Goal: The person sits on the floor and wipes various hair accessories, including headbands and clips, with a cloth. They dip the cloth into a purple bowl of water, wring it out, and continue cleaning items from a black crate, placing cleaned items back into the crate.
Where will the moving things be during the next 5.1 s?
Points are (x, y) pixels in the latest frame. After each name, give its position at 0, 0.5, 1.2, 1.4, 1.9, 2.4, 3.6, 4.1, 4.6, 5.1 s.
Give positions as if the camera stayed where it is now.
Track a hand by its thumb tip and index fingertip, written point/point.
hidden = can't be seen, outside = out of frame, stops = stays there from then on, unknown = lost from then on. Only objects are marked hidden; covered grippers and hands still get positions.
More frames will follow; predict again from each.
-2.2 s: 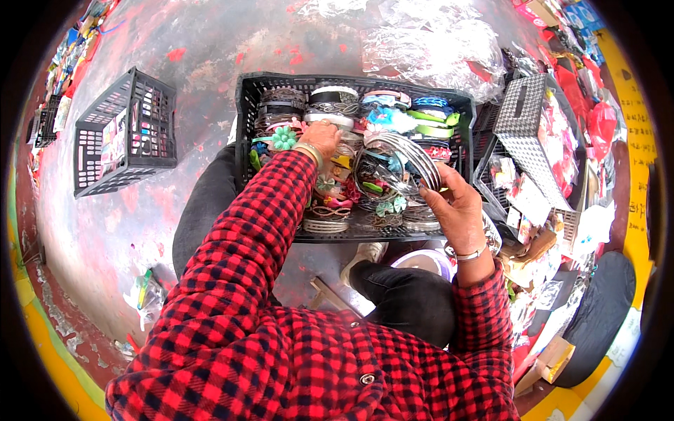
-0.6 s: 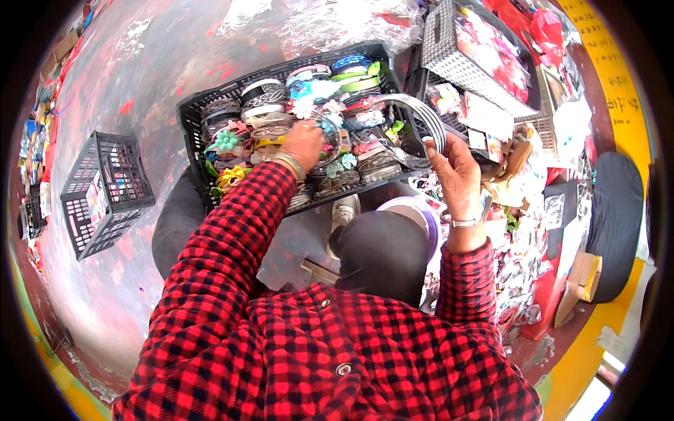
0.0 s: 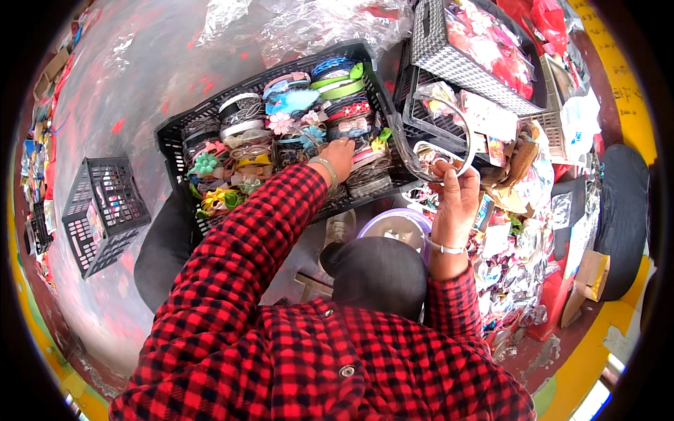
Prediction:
bunch of thin silver headbands: (432, 139) (430, 117) (386, 123) (379, 109) (410, 87) (407, 92) (362, 89) (352, 92) (347, 105) (347, 107)
left hand: (349, 159)/(351, 145) (356, 161)/(355, 147) (357, 164)/(360, 150) (358, 164)/(359, 151) (352, 122)/(346, 105) (355, 132)/(353, 120) (359, 121)/(354, 107) (359, 127)/(352, 132) (360, 138)/(348, 118) (350, 133)/(354, 127)
right hand: (452, 173)/(455, 162) (456, 166)/(459, 152) (418, 151)/(421, 126) (414, 132)/(417, 111) (433, 118)/(439, 110) (426, 120)/(432, 110) (400, 99)/(394, 79) (387, 95)/(374, 78) (373, 113)/(362, 107) (363, 116)/(359, 100)

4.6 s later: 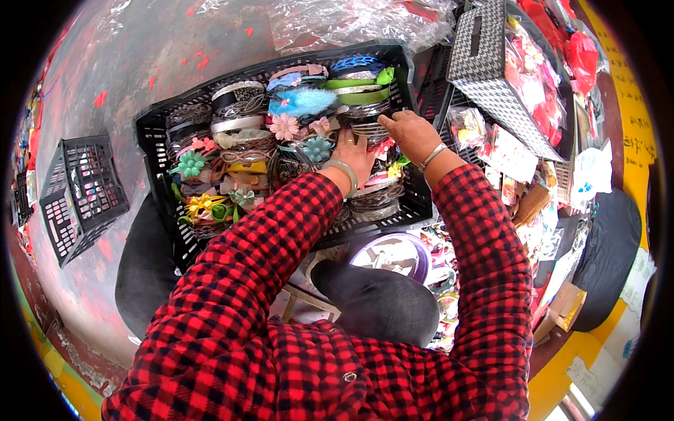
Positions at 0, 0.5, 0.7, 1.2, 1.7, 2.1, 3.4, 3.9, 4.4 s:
thin headband with pink bow: hidden hidden hidden (302, 170) (287, 151) (299, 182) (465, 199) (457, 197) (455, 198)
left hand: (372, 152)/(363, 127) (365, 149)/(370, 142) (329, 138)/(339, 132) (309, 207)/(304, 201) (287, 179)/(290, 179) (268, 221)/(271, 214) (366, 210)/(392, 202) (372, 205)/(383, 187) (367, 214)/(384, 210)
right hand: (394, 131)/(383, 121) (381, 129)/(379, 108) (374, 140)/(371, 121) (377, 161)/(361, 140) (344, 220)/(344, 184) (305, 252)/(317, 234) (477, 234)/(476, 224) (471, 229)/(469, 220) (465, 229)/(465, 221)

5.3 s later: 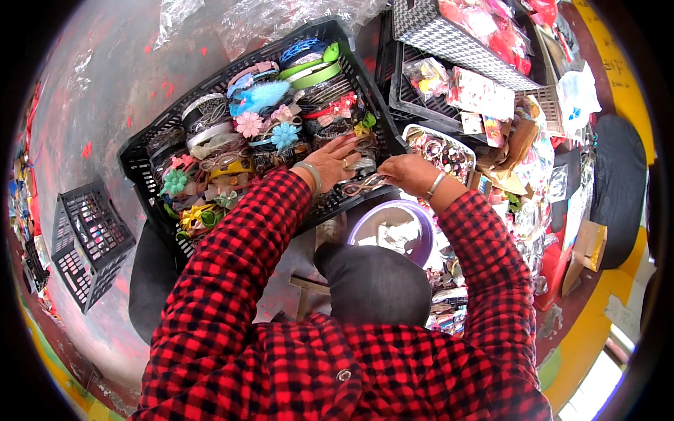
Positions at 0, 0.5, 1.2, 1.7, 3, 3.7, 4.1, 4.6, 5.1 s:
thin headband with pink bow: (365, 185) (347, 174) (353, 174) (358, 171) (358, 170) (357, 167) (353, 163) (356, 166) (353, 186)
left hand: (336, 177)/(352, 175) (331, 164)/(340, 160) (338, 189)/(330, 181) (337, 189)/(332, 180) (337, 184)/(335, 182) (342, 182)/(332, 179) (338, 177)/(329, 174) (334, 177)/(333, 173) (253, 181)/(250, 182)
right hand: (388, 178)/(383, 173) (369, 176)/(369, 176) (373, 179)/(374, 174) (375, 158)/(374, 157) (363, 153)/(365, 153) (368, 144)/(365, 146) (369, 142)/(362, 141) (367, 144)/(369, 138) (365, 278)/(349, 255)

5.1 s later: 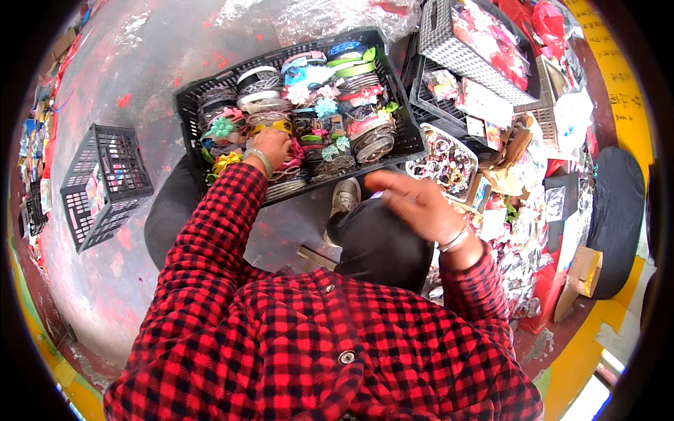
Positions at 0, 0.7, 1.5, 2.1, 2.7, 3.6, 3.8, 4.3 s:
left hand: (290, 141)/(286, 143) (156, 249)/(152, 241) (293, 238)/(292, 211) (360, 223)/(348, 206) (332, 201)/(323, 191) (407, 215)/(394, 202) (408, 200)/(393, 184) (406, 189)/(392, 173)
right hand: (387, 195)/(376, 177) (345, 209)/(348, 199) (425, 236)/(422, 208) (434, 237)/(425, 222) (463, 269)/(460, 259) (471, 319)/(471, 311) (469, 330)/(469, 322) (463, 337)/(463, 330)

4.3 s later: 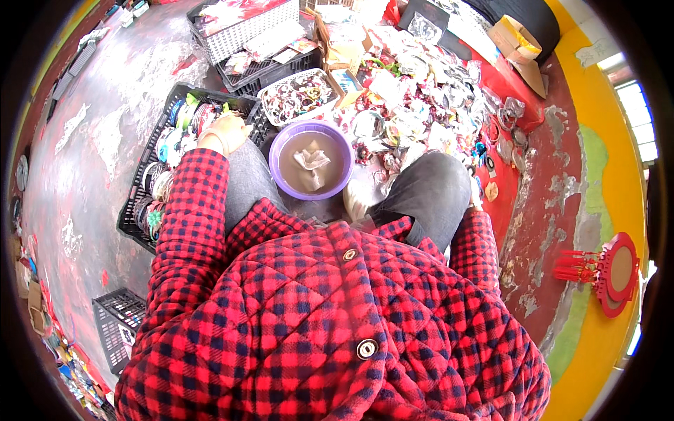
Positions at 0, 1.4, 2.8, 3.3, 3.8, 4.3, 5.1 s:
left hand: (250, 128)/(239, 131) (259, 126)/(248, 131) (275, 117)/(260, 120) (305, 148)/(294, 150) (309, 187)/(309, 185) (322, 179)/(318, 178) (314, 149)/(319, 153)
right hand: (458, 171)/(453, 167) (433, 154)/(427, 149) (440, 169)/(437, 162) (407, 100)/(402, 100) (318, 177)/(309, 162) (313, 167)/(317, 165) (312, 149)/(319, 153)

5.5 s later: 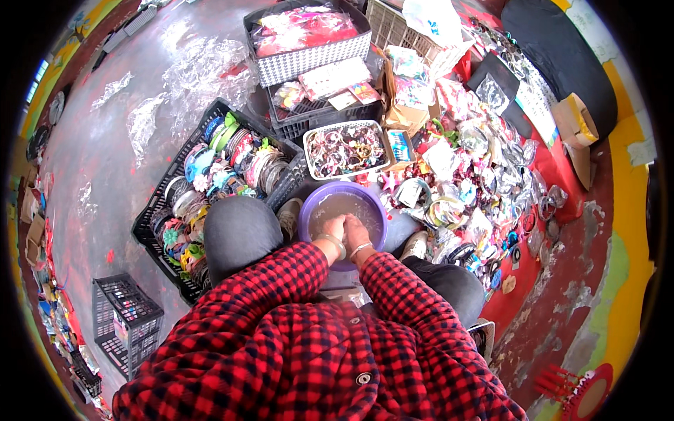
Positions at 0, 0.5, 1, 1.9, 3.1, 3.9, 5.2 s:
left hand: (338, 216)/(341, 220) (352, 220)/(361, 224) (348, 216)/(352, 223) (348, 208)/(356, 213) (342, 203)/(347, 209) (354, 214)/(365, 221) (348, 206)/(355, 216)
right hand: (344, 220)/(343, 218) (356, 214)/(357, 209) (349, 215)/(349, 208) (358, 213)/(355, 209) (349, 219)/(348, 213) (363, 210)/(361, 202) (353, 218)/(352, 212)

